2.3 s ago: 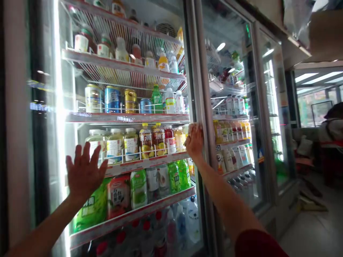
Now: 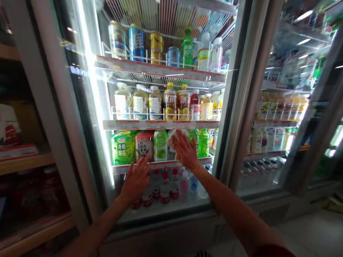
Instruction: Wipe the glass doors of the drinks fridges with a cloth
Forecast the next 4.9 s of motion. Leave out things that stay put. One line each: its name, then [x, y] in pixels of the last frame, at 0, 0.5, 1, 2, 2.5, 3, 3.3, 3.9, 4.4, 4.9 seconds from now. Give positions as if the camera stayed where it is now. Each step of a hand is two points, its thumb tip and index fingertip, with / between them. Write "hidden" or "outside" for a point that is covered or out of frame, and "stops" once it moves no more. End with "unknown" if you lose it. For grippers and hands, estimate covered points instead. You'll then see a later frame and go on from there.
small whitish wiping cloth: [178, 140] [178, 122] [151, 120] [146, 125] [109, 116] [138, 122] [118, 101] [143, 103] [120, 63] [191, 111]
left hand: [150, 176]/[153, 164] [189, 134]/[188, 119] [181, 143]/[188, 132] [144, 134]/[148, 124] [134, 130]/[131, 116] [143, 139]/[152, 130] [138, 129]/[141, 115] [142, 115]/[145, 99] [143, 90]/[139, 68] [183, 112]/[193, 100]
right hand: [174, 159]/[168, 151] [196, 131]/[197, 120] [201, 127]/[203, 115] [196, 129]/[202, 116] [196, 129]/[202, 117] [196, 129]/[202, 117] [197, 129]/[202, 117] [198, 129]/[202, 116] [199, 125]/[206, 112] [206, 125]/[213, 110]

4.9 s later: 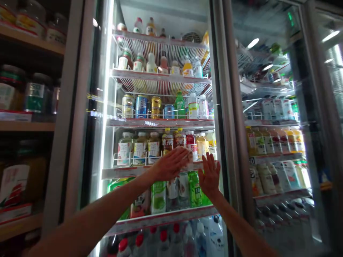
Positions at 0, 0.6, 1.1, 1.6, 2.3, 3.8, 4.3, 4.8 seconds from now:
small whitish wiping cloth: [183, 157] [215, 145] [212, 198] [182, 216] [155, 203] [149, 137] [151, 121] [182, 147]
left hand: [176, 158]/[184, 148] [218, 162]/[224, 149] [204, 205]/[218, 199] [175, 215]/[190, 213] [144, 202]/[156, 194] [147, 144]/[149, 131] [163, 140]/[163, 126] [182, 154]/[184, 138]
right hand: [201, 169]/[204, 156] [238, 172]/[242, 159] [239, 186]/[240, 171] [203, 191]/[202, 177] [176, 190]/[173, 177] [183, 179]/[179, 166] [198, 172]/[195, 161] [195, 166]/[192, 153]

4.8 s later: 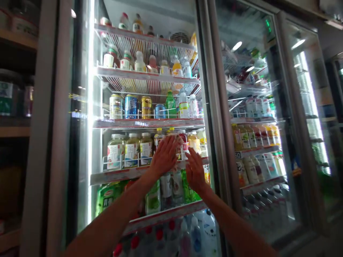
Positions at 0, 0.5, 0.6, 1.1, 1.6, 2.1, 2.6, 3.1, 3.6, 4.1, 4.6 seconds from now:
small whitish wiping cloth: [174, 146] [168, 126] [199, 123] [205, 136] [210, 148] [190, 157] [161, 184] [189, 177] [202, 187] [137, 237] outside
left hand: [174, 152]/[175, 137] [133, 149]/[125, 133] [133, 149]/[126, 133] [134, 161]/[128, 145] [142, 175]/[136, 159] [141, 176]/[137, 159] [135, 196]/[131, 181] [135, 196]/[131, 182] [135, 224]/[132, 209] [104, 246]/[101, 228] outside
right hand: [187, 163]/[184, 151] [169, 134]/[167, 122] [191, 128]/[194, 118] [195, 140]/[199, 129] [197, 152]/[202, 141] [182, 169]/[185, 157] [171, 190]/[168, 177] [186, 186]/[186, 173] [188, 201]/[192, 187] [154, 235]/[142, 231] outside

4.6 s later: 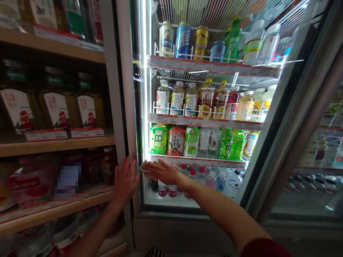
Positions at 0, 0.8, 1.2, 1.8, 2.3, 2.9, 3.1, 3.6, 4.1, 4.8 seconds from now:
small whitish wiping cloth: [148, 169] [216, 144] [261, 160] [244, 138] [183, 133] [149, 116] [156, 118] [205, 119] [278, 100] [267, 69]
left hand: [138, 172]/[134, 159] [183, 172]/[187, 160] [206, 172]/[211, 161] [179, 154]/[182, 142] [154, 145]/[150, 131] [137, 139]/[130, 125] [143, 136]/[137, 122] [170, 121]/[167, 106] [179, 115]/[177, 98] [174, 90]/[167, 71]
right hand: [158, 171]/[144, 168] [212, 165]/[209, 156] [248, 167]/[259, 158] [233, 148]/[239, 137] [189, 141]/[184, 129] [155, 133]/[143, 120] [162, 133]/[153, 120] [207, 127]/[206, 112] [256, 114]/[269, 100] [250, 82]/[260, 62]

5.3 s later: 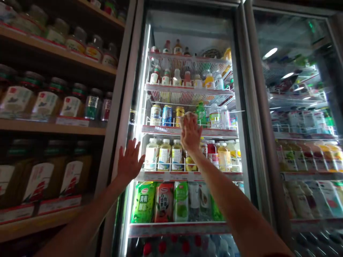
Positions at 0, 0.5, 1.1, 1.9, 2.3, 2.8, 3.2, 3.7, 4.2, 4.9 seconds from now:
small whitish wiping cloth: [188, 121] [125, 151] [211, 119] [230, 146] [209, 164] [180, 209] [162, 211] [154, 178] [141, 213] [166, 187]
left hand: [144, 155]/[140, 141] [117, 153]/[112, 138] [151, 145]/[147, 132] [175, 165]/[175, 151] [177, 182]/[178, 167] [162, 208]/[166, 194] [157, 226]/[158, 207] [161, 190]/[155, 176] [141, 227]/[145, 212] [174, 211]/[179, 196]
right hand: [180, 136]/[179, 123] [134, 158]/[122, 151] [200, 130]/[203, 117] [220, 159]/[222, 146] [208, 178]/[206, 166] [190, 208]/[180, 197] [167, 225]/[157, 214] [199, 187]/[198, 173] [200, 192]/[198, 178] [224, 212]/[220, 197]

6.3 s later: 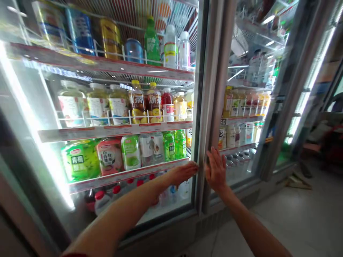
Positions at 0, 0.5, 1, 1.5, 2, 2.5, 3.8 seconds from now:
small whitish wiping cloth: [188, 170] [170, 148] [127, 158] [82, 171] [3, 142] [86, 158] [147, 109]
left hand: [188, 172]/[198, 167] [165, 166]/[176, 158] [122, 172]/[132, 163] [78, 174]/[88, 165] [51, 165]/[43, 150] [77, 162]/[83, 148] [155, 134]/[162, 122]
right hand: [208, 163]/[208, 150] [187, 165]/[187, 152] [153, 164]/[149, 150] [127, 166]/[115, 152] [119, 162]/[105, 148] [123, 164]/[110, 151] [177, 153]/[177, 140]

